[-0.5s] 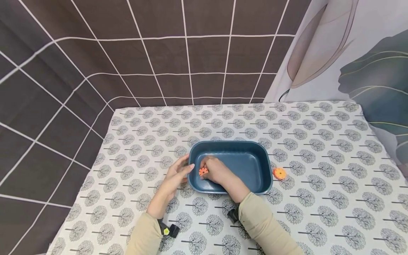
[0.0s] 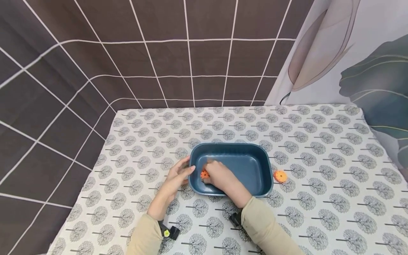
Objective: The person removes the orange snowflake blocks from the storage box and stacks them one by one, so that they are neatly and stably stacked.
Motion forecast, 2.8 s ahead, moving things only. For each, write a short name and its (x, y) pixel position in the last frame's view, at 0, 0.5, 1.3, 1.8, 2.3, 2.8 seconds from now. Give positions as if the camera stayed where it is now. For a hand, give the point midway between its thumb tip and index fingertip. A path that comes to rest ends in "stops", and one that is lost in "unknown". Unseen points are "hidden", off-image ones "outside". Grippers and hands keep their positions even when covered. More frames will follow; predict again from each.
orange snowflake block: (205, 175) (215, 174) (238, 173) (260, 168) (274, 169) (280, 173)
right hand: (206, 178) (214, 177) (238, 174) (259, 170) (274, 171) (280, 175)

